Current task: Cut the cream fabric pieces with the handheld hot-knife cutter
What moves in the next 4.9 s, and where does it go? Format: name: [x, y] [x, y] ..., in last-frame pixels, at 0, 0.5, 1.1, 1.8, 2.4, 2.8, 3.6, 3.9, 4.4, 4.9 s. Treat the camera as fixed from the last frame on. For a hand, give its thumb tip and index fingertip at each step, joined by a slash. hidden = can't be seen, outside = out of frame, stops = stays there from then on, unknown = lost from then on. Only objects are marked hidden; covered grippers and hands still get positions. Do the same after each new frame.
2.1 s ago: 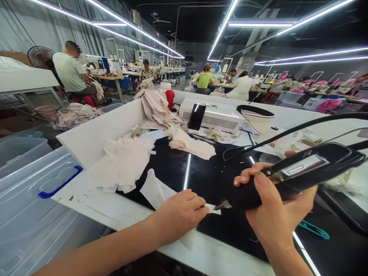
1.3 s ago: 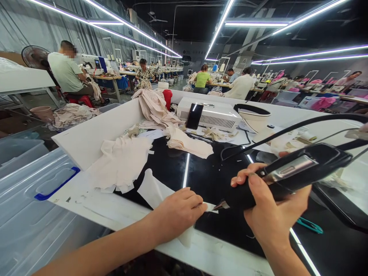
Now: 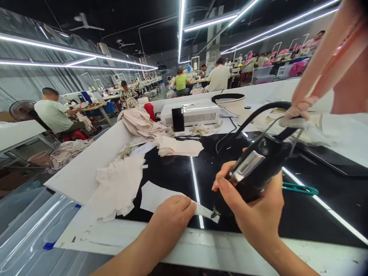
black handheld hot-knife cutter: [252, 171] [244, 167] [225, 160] [219, 155] [221, 160] [216, 155] [209, 154] [219, 152] [254, 163] [249, 163]
cream fabric piece: [169, 199] [169, 200] [170, 199] [171, 198] [170, 199] [170, 199] [170, 199] [179, 207] [190, 205] [186, 195]
left hand: [188, 214]/[193, 215] [205, 254]/[204, 212] [202, 255]/[203, 213] [199, 248]/[202, 216] [192, 235]/[195, 213] [190, 238]/[195, 214] [192, 238]/[196, 215] [165, 209]/[183, 208] [185, 217]/[185, 212] [194, 214]/[199, 219]
right hand: [215, 175]/[239, 168] [212, 170]/[232, 160] [202, 163]/[217, 151] [197, 161]/[211, 151] [196, 167]/[214, 157] [192, 162]/[210, 156] [188, 160]/[203, 152] [195, 157]/[214, 151] [220, 166]/[240, 162] [216, 166]/[237, 162]

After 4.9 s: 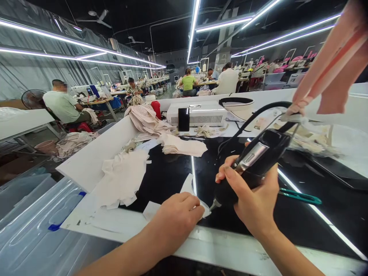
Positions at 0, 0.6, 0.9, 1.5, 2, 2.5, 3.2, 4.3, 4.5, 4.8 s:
black handheld hot-knife cutter: [255, 164] [260, 165] [260, 166] [257, 163] [247, 157] [244, 154] [237, 158] [234, 160] [232, 159] [230, 156]
cream fabric piece: [187, 192] [187, 193] [186, 193] [188, 195] [188, 195] [188, 195] [189, 202] [191, 211] stops
left hand: [194, 211]/[198, 216] [202, 216]/[208, 214] [202, 216]/[207, 212] [196, 216]/[206, 213] [196, 216]/[206, 214] [198, 218]/[207, 214] [199, 225]/[203, 215] [195, 219]/[197, 211] [189, 216]/[194, 209] [186, 215]/[194, 207]
right hand: [221, 165]/[242, 163] [223, 169]/[247, 164] [223, 170]/[246, 160] [221, 169]/[247, 149] [215, 162]/[236, 149] [211, 159]/[234, 146] [209, 163]/[228, 147] [205, 163]/[223, 159] [204, 164]/[222, 161] [204, 160]/[220, 156]

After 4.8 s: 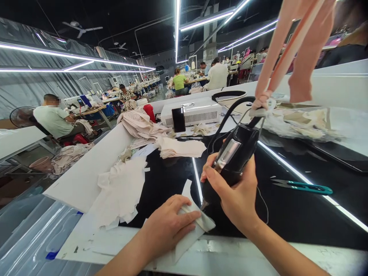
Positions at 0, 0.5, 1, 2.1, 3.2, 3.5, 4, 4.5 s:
black handheld hot-knife cutter: [231, 158] [223, 156] [220, 155] [226, 156] [218, 150] [215, 151] [218, 152] [223, 150]
cream fabric piece: [195, 221] [196, 220] [196, 215] [192, 233] [194, 226] stops
left hand: [193, 224]/[200, 214] [192, 224]/[201, 214] [196, 232]/[203, 216] [188, 214]/[196, 212] [189, 215]/[197, 209] [189, 214]/[197, 209] [188, 215]/[197, 210] [187, 214]/[196, 205]
right hand: [204, 165]/[221, 158] [200, 161]/[216, 156] [197, 161]/[213, 155] [199, 162]/[215, 155] [191, 154]/[208, 149] [188, 156]/[205, 149] [192, 157]/[208, 150] [197, 156]/[213, 151]

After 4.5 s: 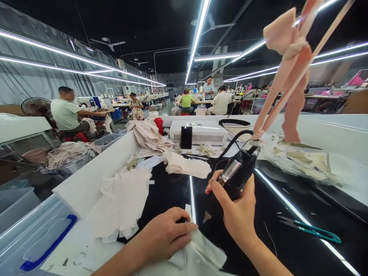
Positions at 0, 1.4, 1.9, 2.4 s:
black handheld hot-knife cutter: [235, 176] hidden [259, 165] [259, 165]
cream fabric piece: [197, 252] [190, 227] [185, 208] [189, 164]
left hand: [189, 239]/[200, 230] [180, 203]/[180, 204] [180, 187]/[177, 185] [177, 149]/[174, 147]

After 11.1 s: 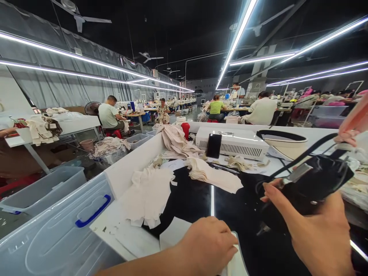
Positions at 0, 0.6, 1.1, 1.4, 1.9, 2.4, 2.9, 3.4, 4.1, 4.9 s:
black handheld hot-knife cutter: [305, 190] [289, 188] [287, 188] [284, 188] [283, 190] [284, 190] [283, 190] stops
cream fabric piece: [187, 236] [224, 263] [221, 262] [221, 263] [223, 264] [215, 262] stops
left hand: [236, 250]/[231, 249] [226, 240]/[226, 236] [223, 237]/[225, 235] [223, 237]/[224, 234] [228, 240]/[231, 241] [237, 255]/[233, 260] [233, 250]/[234, 251] [228, 251]/[234, 248] [231, 249]/[236, 245] [229, 247]/[236, 241]
right hand: [262, 183]/[288, 186] [257, 183]/[275, 186] [256, 184]/[271, 185] [255, 187]/[269, 187] [253, 189]/[267, 189] [253, 189]/[267, 186] [252, 188]/[266, 184] [250, 188]/[265, 184] [251, 188]/[265, 183] [249, 188]/[262, 181]

